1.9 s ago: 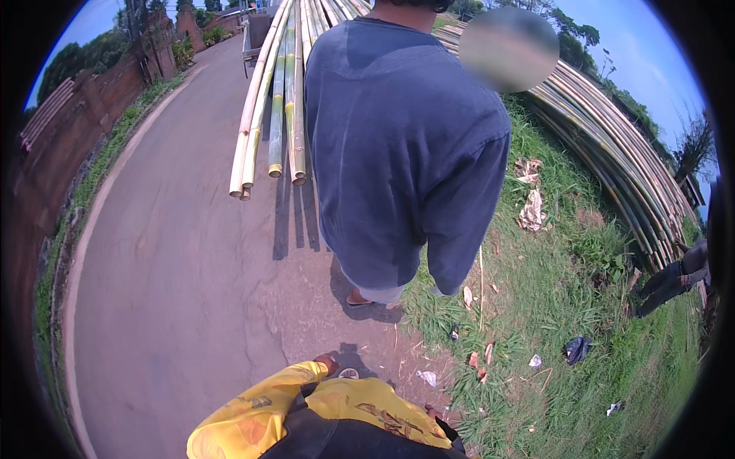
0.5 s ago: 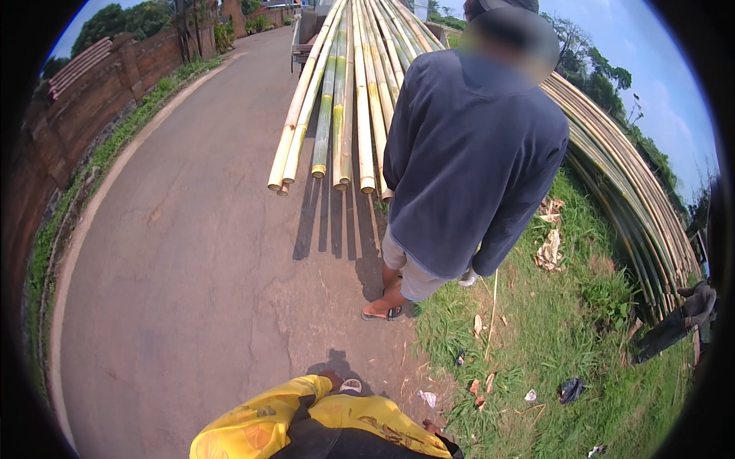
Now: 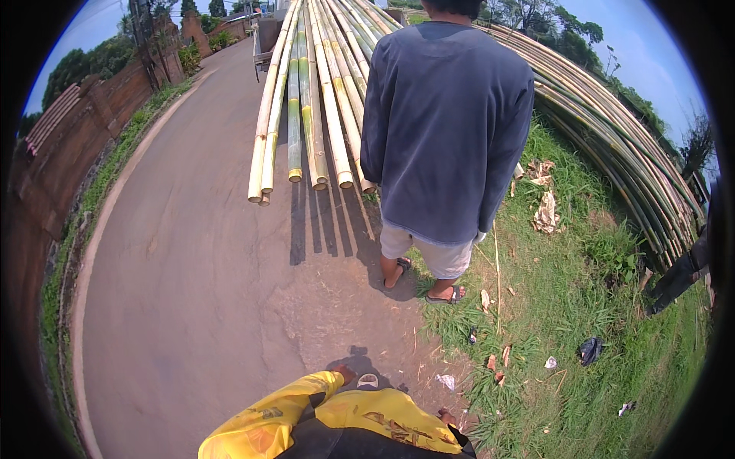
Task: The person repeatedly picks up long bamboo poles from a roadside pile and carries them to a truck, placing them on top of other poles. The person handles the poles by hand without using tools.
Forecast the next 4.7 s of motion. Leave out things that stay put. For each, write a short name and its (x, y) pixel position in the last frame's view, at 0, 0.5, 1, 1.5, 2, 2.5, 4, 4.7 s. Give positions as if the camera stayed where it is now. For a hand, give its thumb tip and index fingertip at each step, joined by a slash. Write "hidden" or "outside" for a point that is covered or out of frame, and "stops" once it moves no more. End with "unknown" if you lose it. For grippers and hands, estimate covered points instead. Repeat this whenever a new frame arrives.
left hand: (354, 378)/(352, 374) (353, 381)/(354, 374) (368, 376)/(359, 368) (372, 367)/(373, 369) (479, 399)/(469, 398) (512, 375)/(502, 375) (580, 335)/(572, 339) (562, 339)/(558, 336)
right hand: (428, 417)/(437, 411) (433, 415)/(436, 417) (422, 446)/(429, 447) (448, 447)/(438, 441) outside (537, 421)/(528, 429) (602, 363)/(597, 367) (598, 368)/(597, 366)

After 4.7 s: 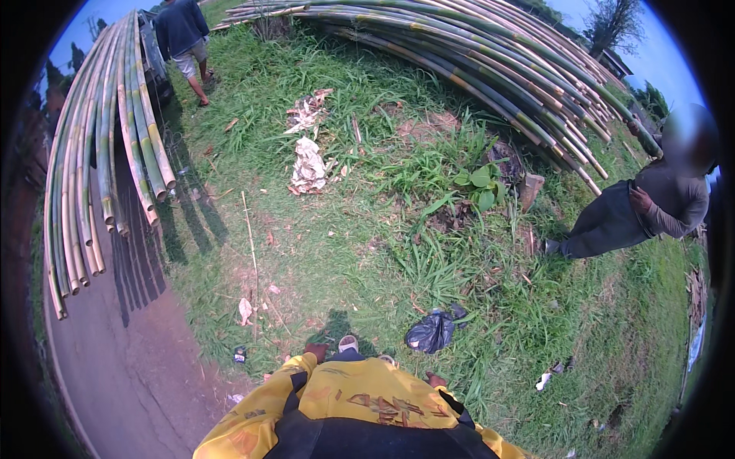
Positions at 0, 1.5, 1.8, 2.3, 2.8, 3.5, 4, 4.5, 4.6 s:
left hand: (327, 353)/(326, 346) (360, 398)/(355, 399) (363, 419)/(358, 417) (367, 434)/(368, 432) (362, 430)/(360, 429) (545, 371)/(541, 365) (526, 358)/(522, 357) (584, 299)/(579, 300) (575, 307)/(571, 309)
right hand: (420, 380)/(425, 372) (453, 377)/(450, 368) (456, 386)/(451, 376) (458, 397)/(454, 390) (467, 443)/(469, 437) (558, 412)/(550, 412) (561, 393)/(558, 391) (609, 317)/(599, 328) (609, 308)/(600, 320)

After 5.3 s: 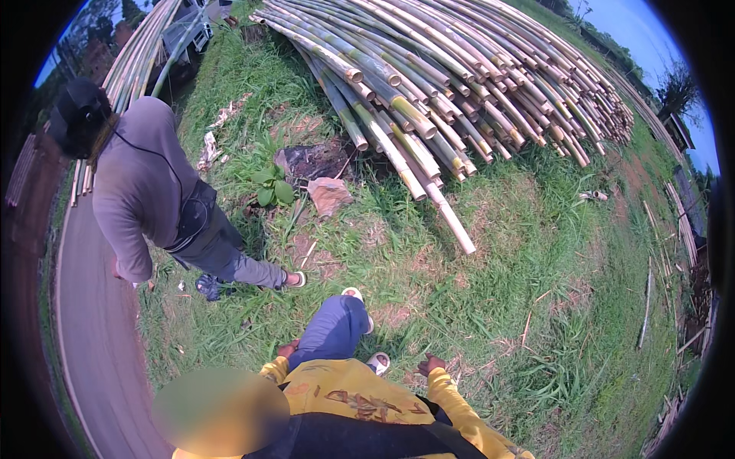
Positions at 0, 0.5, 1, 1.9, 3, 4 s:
left hand: (296, 338)/(299, 342) (293, 286)/(301, 291) (303, 275)/(305, 276) (297, 224)/(299, 224) (304, 233)/(307, 235) (301, 226)/(305, 228)
right hand: (427, 352)/(424, 353) (421, 255)/(418, 260) (413, 74)/(411, 76) (395, 76)/(407, 75) (396, 71)/(408, 70) (386, 91)/(406, 96)

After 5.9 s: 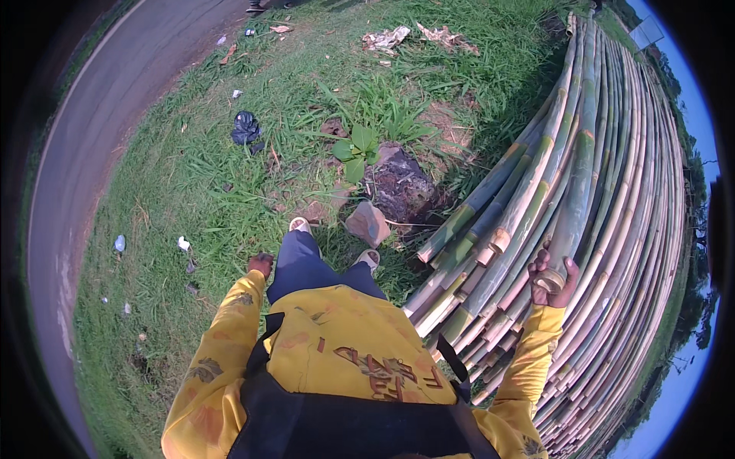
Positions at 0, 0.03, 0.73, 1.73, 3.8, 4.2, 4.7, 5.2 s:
thick green bamboo pole: (583, 155) (583, 146) outside outside outside outside outside outside
left hand: (274, 254)/(275, 255) (269, 260)/(270, 261) (215, 174)/(219, 173) (124, 59)/(137, 53) outside outside outside outside
right hand: (569, 260)/(548, 243) (572, 250)/(548, 232) (229, 40)/(222, 50) (156, 43)/(157, 45) outside outside outside outside

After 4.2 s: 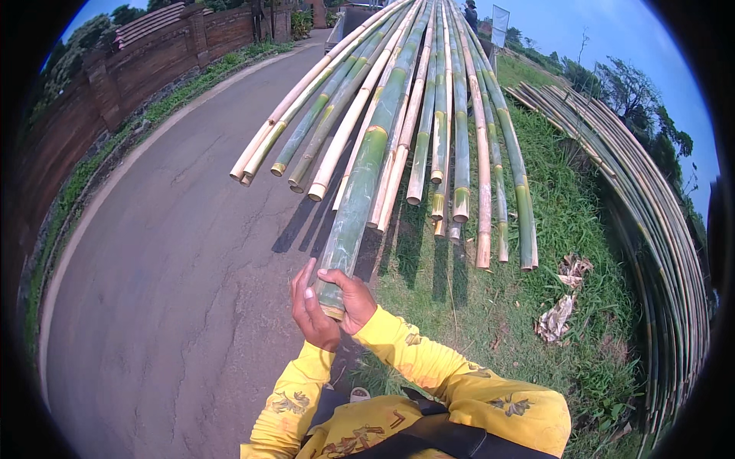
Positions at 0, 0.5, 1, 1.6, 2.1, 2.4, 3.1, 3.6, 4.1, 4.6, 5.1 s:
thick green bamboo pole: (376, 135) (388, 105) (398, 93) (395, 125) (393, 127) (393, 119) (393, 119) hidden hidden hidden hidden
left hand: (310, 292)/(313, 266) (376, 180)/(362, 174) (366, 173)/(356, 164) (352, 173)/(344, 170) (338, 199)/(332, 191) (328, 280)/(329, 278) (362, 334)/(363, 334) (454, 420)/(452, 416) outside/(534, 457) unknown
right hand: (327, 273)/(320, 274) (379, 173)/(376, 177) (376, 172)/(380, 179) (387, 158)/(381, 167) (385, 164)/(387, 178) (410, 250)/(414, 253) (362, 444)/(353, 440) outside outside outside unknown

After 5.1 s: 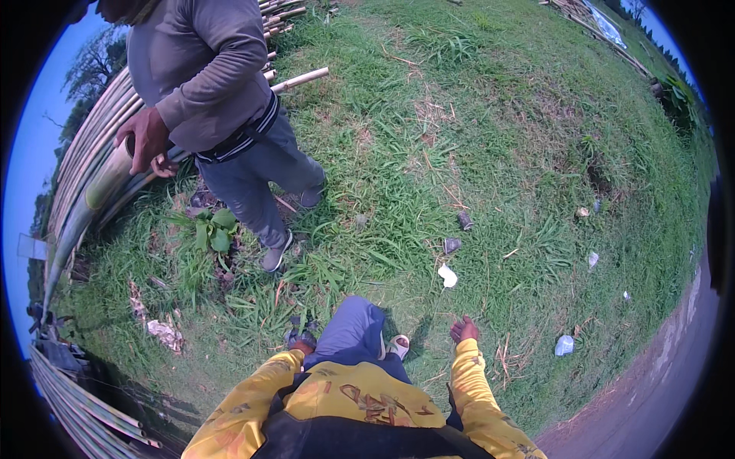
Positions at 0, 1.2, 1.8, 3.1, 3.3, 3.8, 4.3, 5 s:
left hand: (314, 344)/(311, 345) (342, 249)/(338, 251) (266, 195)/(270, 198) (233, 194)/(240, 200) (230, 190)/(238, 195) (238, 173)/(244, 176) (242, 184)/(246, 184) (236, 187)/(240, 190)
right hand: (465, 315)/(461, 316) (342, 147)/(353, 153) (289, 116)/(294, 122) (200, 111)/(203, 116) (197, 116)/(203, 123) (202, 124)/(207, 128) (211, 119)/(219, 120) (216, 82)/(223, 86)

